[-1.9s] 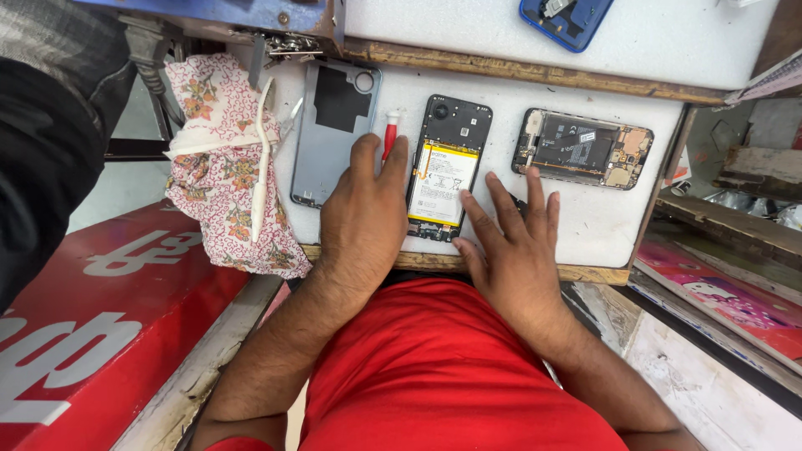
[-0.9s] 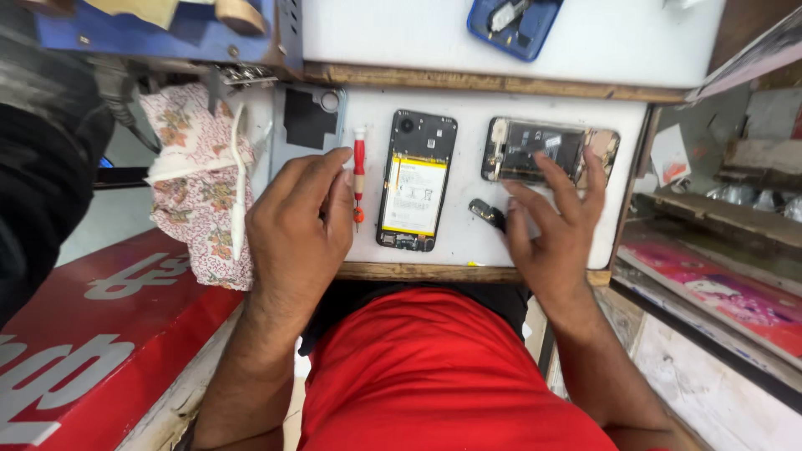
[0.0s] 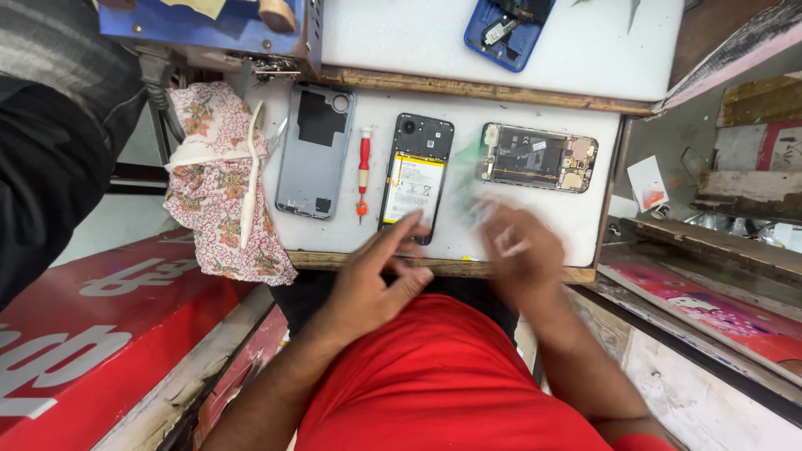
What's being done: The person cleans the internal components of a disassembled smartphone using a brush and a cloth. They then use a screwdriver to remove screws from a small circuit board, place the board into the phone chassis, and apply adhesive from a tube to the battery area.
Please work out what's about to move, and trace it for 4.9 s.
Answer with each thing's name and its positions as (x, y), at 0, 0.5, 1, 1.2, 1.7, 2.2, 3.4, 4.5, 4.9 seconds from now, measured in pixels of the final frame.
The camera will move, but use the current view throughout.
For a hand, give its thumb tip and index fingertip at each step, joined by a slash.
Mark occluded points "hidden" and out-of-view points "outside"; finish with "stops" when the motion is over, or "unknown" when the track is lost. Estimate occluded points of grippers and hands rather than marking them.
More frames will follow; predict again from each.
white glue tube with green nozzle: (482, 200) (353, 230) (359, 237) (361, 245) (380, 244) (364, 253) (418, 279) (365, 288) (395, 218)
left hand: (422, 271)/(415, 222) (361, 238)/(357, 212) (374, 248)/(362, 228) (378, 253)/(363, 234) (376, 244)/(372, 239) (361, 251)/(354, 246) (408, 287)/(418, 275) (349, 271)/(367, 260) (392, 225)/(390, 200)
right hand: (498, 208)/(502, 195) (533, 3)/outside unknown

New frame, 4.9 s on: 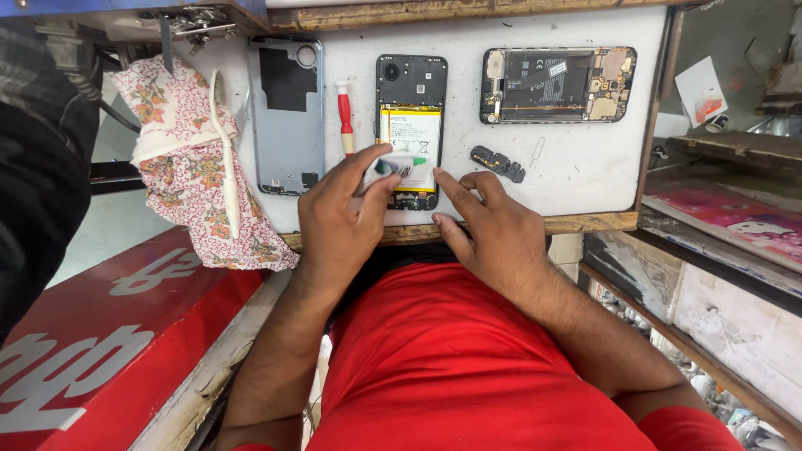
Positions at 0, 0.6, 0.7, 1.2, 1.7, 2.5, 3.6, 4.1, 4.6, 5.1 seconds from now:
white glue tube with green nozzle: (393, 167) (423, 122) (424, 120) (429, 129) (428, 137) (426, 167) (413, 198) (381, 172) stops
left hand: (390, 175)/(385, 145) (416, 130)/(409, 101) (417, 130)/(411, 102) (411, 139)/(416, 114) (408, 146)/(417, 122) (408, 174)/(415, 153) (398, 209)/(401, 184) (385, 174)/(379, 155) stops
right hand: (437, 220)/(438, 172) (439, 216)/(443, 171) (441, 215)/(444, 171) (444, 210)/(446, 169) (447, 209)/(448, 173) (455, 201)/(450, 171) (462, 196)/(450, 167) (467, 147)/(445, 113) (461, 172)/(440, 149) (455, 220)/(436, 192)

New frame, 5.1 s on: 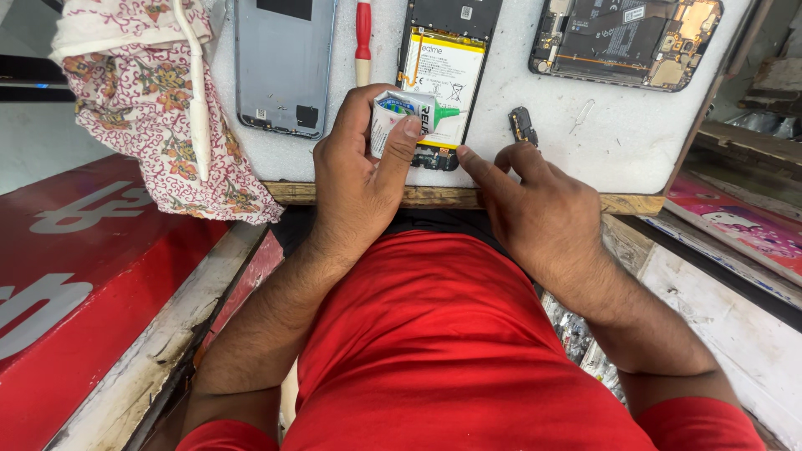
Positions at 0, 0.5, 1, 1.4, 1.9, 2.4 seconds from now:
left hand: (414, 118)/(405, 95) (416, 119)/(407, 98) (413, 119)/(404, 94) (414, 117)/(405, 97) (420, 119)/(407, 97) (404, 139)/(392, 106)
right hand: (481, 185)/(466, 150) (519, 108)/(506, 66) (485, 161)/(472, 119) (489, 194)/(480, 174) (614, 140)/(622, 131) (601, 123)/(608, 123)

